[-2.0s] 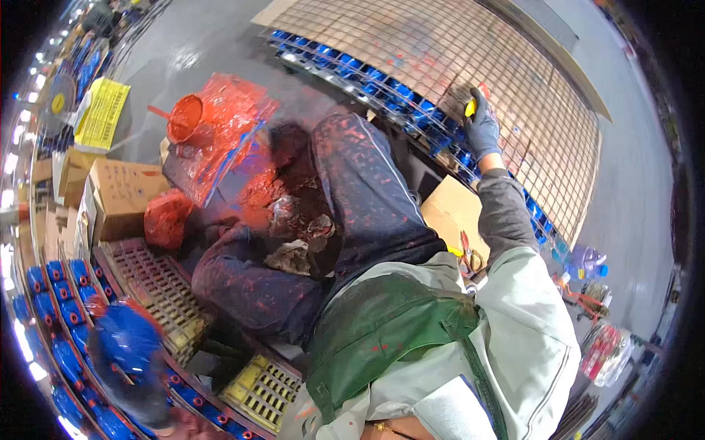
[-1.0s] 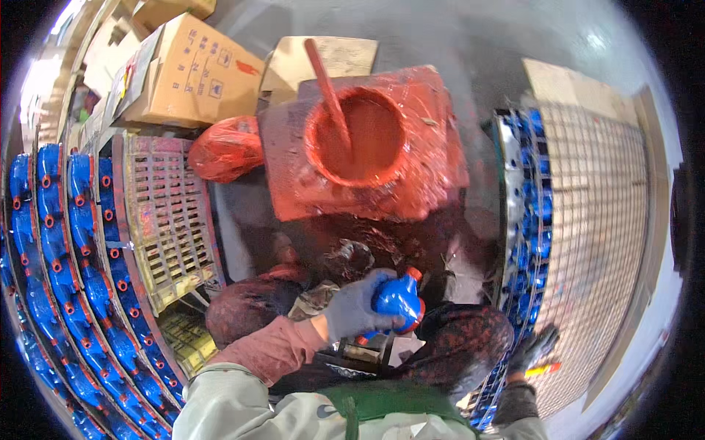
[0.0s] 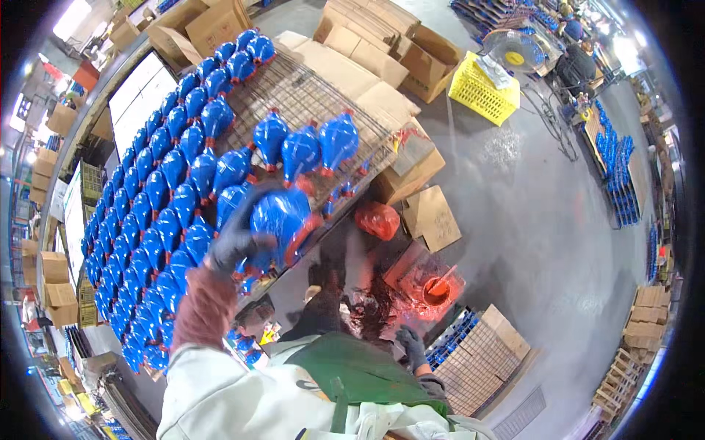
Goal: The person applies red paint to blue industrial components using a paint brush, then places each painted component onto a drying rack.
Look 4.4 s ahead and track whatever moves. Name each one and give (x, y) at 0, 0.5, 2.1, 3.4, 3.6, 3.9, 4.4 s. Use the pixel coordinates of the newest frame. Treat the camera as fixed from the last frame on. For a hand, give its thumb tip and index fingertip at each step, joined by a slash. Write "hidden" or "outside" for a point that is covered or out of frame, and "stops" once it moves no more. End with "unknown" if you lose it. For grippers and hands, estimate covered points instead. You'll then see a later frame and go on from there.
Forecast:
blue valve housing: (281, 220) (246, 94) hidden hidden hidden hidden hidden
blue valve housing: (301, 152) (301, 152) (291, 48) hidden hidden hidden hidden
blue valve housing: (231, 205) (231, 205) (231, 205) (231, 205) (242, 202) (257, 152) (254, 125)
left hand: (276, 242)/(275, 188) (259, 102)/(242, 77) (296, 69)/(285, 43) (236, 200)/(241, 172) (235, 228)/(255, 198) (255, 172)/(264, 134) (253, 258)/(267, 219)
right hand: (404, 332)/(402, 326) (423, 351)/(420, 351) (327, 166)/(339, 128) (362, 133)/(365, 115) stops

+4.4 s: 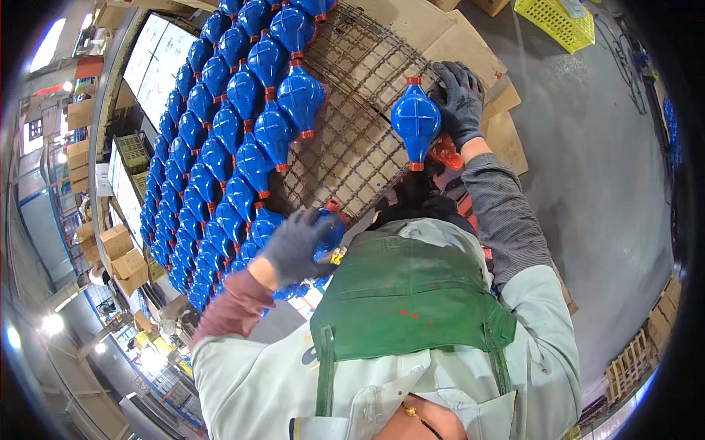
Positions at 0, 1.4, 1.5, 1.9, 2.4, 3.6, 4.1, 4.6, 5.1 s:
blue valve housing: (415, 119) (352, 16) stops
blue valve housing: (327, 230) hidden hidden (325, 55) stops
blue valve housing: (266, 228) (266, 228) (266, 228) (266, 228) (269, 228) (287, 200) (285, 208) stops
left hand: (326, 249)/(335, 208) (364, 28)/outside (378, 63)/(370, 27) (351, 207)/(328, 186) (290, 238)/(267, 210) (311, 209)/(285, 179) (383, 197)/(367, 170) (382, 196)/(366, 167) (358, 228)/(347, 221)
right hand: (436, 86)/(437, 65) (436, 91)/(436, 71) (437, 90)/(438, 70) (440, 89)/(441, 66) (445, 87)/(443, 66) (446, 84)/(445, 63) (451, 82)/(448, 68) (451, 81)/(445, 70) (459, 69)/(456, 55)

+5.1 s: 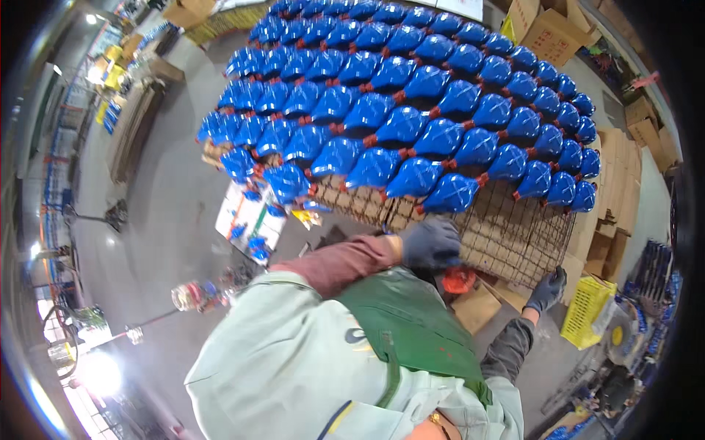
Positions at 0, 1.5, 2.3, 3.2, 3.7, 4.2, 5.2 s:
blue valve housing: (452, 194) (492, 210) (486, 208) (486, 208) hidden hidden hidden
grey perforated stool: (314, 274) (314, 274) (314, 274) (314, 274) (307, 287) (292, 260) hidden
left hand: (447, 262)/(452, 251) (482, 229)/(505, 196) (406, 292)/(420, 294) (339, 280)/(335, 273) (329, 310)/(332, 304) (311, 282)/(315, 278) (339, 280)/(348, 279)
right hand: (552, 273)/(559, 267) (506, 242)/(525, 239) (357, 353)/(357, 353) (304, 349)/(306, 344) (339, 333)/(344, 331) (364, 323)/(372, 322) (292, 365)/(293, 367)

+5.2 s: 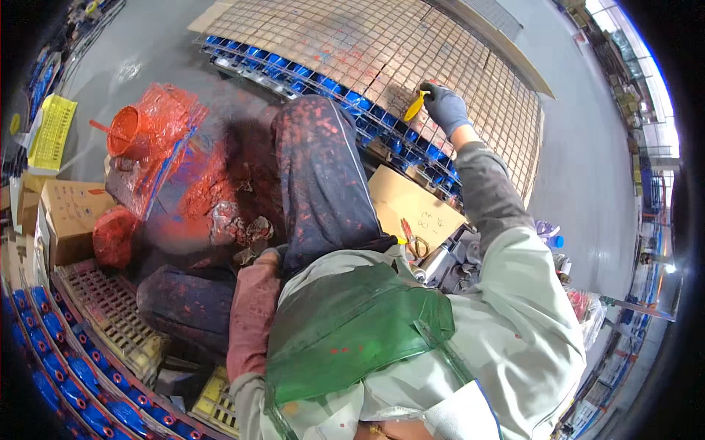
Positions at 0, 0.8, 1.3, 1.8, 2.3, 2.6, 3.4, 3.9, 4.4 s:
yellow-handled paint brush: (416, 104) (421, 118) (423, 94) (413, 86) (410, 50) (393, 111) (415, 30) (231, 50) (133, 108)
blue valve housing: hidden hidden (390, 108) (390, 108) (390, 108) (391, 102) (296, 106) (99, 208) (63, 241)
wire mesh with cardboard sheet: (408, 66) (402, 77) (396, 72) (403, 58) (416, 41) (412, 23) stops
left hand: (290, 255)/(279, 248) (274, 254)/(264, 249) (273, 256)/(264, 254) (277, 252)/(268, 252) (279, 252)/(272, 253) (277, 238)/(267, 235) (248, 186)/(250, 160) (68, 224)/(98, 145) (64, 272)/(58, 242)
right hand: (420, 92)/(420, 87) (403, 138)/(413, 117) (401, 115)/(413, 94) (393, 110)/(403, 89) (398, 68)/(402, 55) (386, 139)/(382, 120) (371, 71)/(390, 43) (274, 47)/(252, 29) (136, 106)/(137, 104)

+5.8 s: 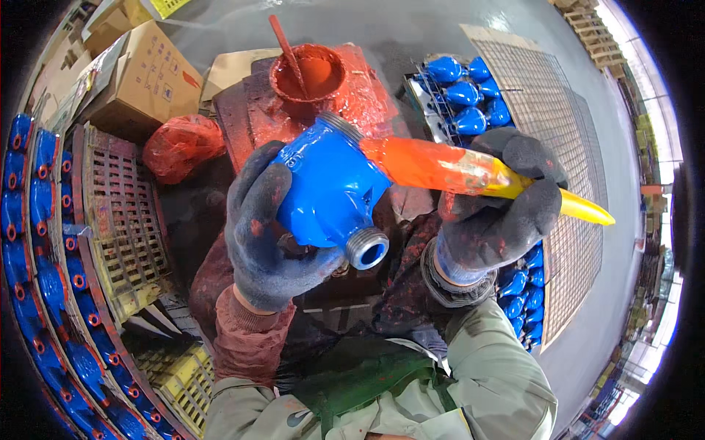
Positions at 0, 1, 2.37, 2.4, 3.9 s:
yellow-handled paint brush: (485, 178) (465, 178) (450, 105) (448, 102) (432, 98)
blue valve housing: (328, 189) (310, 164) (391, 209) (372, 194) (340, 189)
left hand: (346, 234)/(263, 178) (252, 202)/(287, 160) (331, 181)/(379, 183) (332, 178)/(355, 163) (332, 161)/(327, 138)
right hand: (537, 176)/(499, 141) (512, 197)/(487, 161) (476, 108)/(459, 93) (478, 101)/(457, 87) (463, 89)/(430, 79)

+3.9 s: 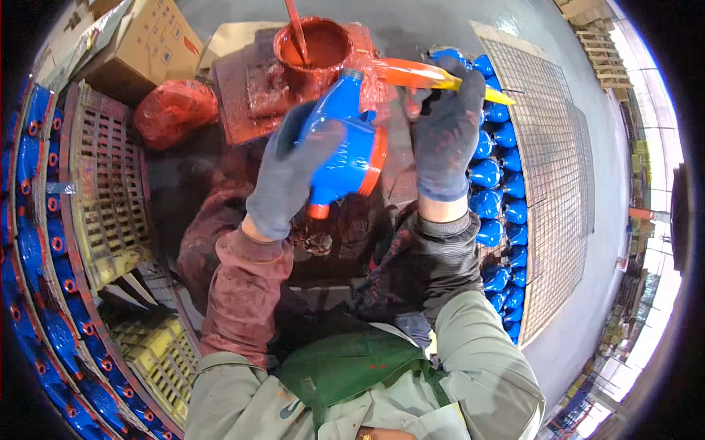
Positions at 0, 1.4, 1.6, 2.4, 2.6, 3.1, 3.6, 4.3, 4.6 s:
yellow-handled paint brush: (438, 79) (431, 93) (413, 146) (459, 278) (403, 218) (387, 209) (387, 211) (501, 299) (484, 275)
blue valve housing: (342, 148) (357, 150) (275, 115) (282, 354) (105, 437) hidden hidden hidden hidden
left hand: (331, 127)/(327, 106) (261, 140)/(337, 122) (202, 125)/(289, 74) (312, 373)/(220, 342) unknown
right hand: (471, 74)/(439, 61) (421, 92)/(393, 100) (436, 138)/(416, 156) (459, 275)/(455, 265) (411, 219)/(400, 200) (393, 207)/(382, 195) (388, 212)/(382, 200) (500, 298)/(505, 285) (469, 278)/(481, 266)

